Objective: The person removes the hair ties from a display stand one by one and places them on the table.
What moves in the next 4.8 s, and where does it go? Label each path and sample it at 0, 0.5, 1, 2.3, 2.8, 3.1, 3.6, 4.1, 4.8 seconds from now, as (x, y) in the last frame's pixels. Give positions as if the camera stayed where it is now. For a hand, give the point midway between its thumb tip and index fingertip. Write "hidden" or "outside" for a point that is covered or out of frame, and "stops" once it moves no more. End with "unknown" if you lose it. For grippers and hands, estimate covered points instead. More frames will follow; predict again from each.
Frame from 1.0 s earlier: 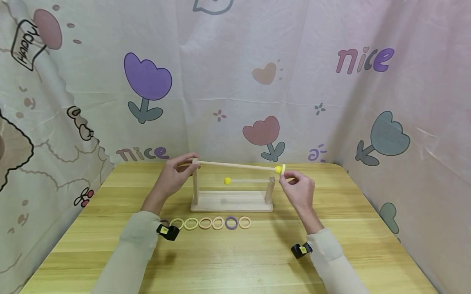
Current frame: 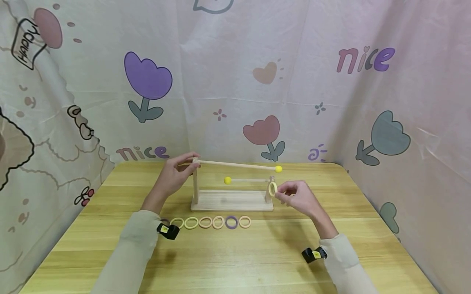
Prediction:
yellow hair tie: (272, 189) (263, 207) (257, 218) stops
right hand: (273, 197) (264, 214) (257, 223) (260, 226) (261, 226) (262, 226) (262, 221) (261, 217) (267, 209)

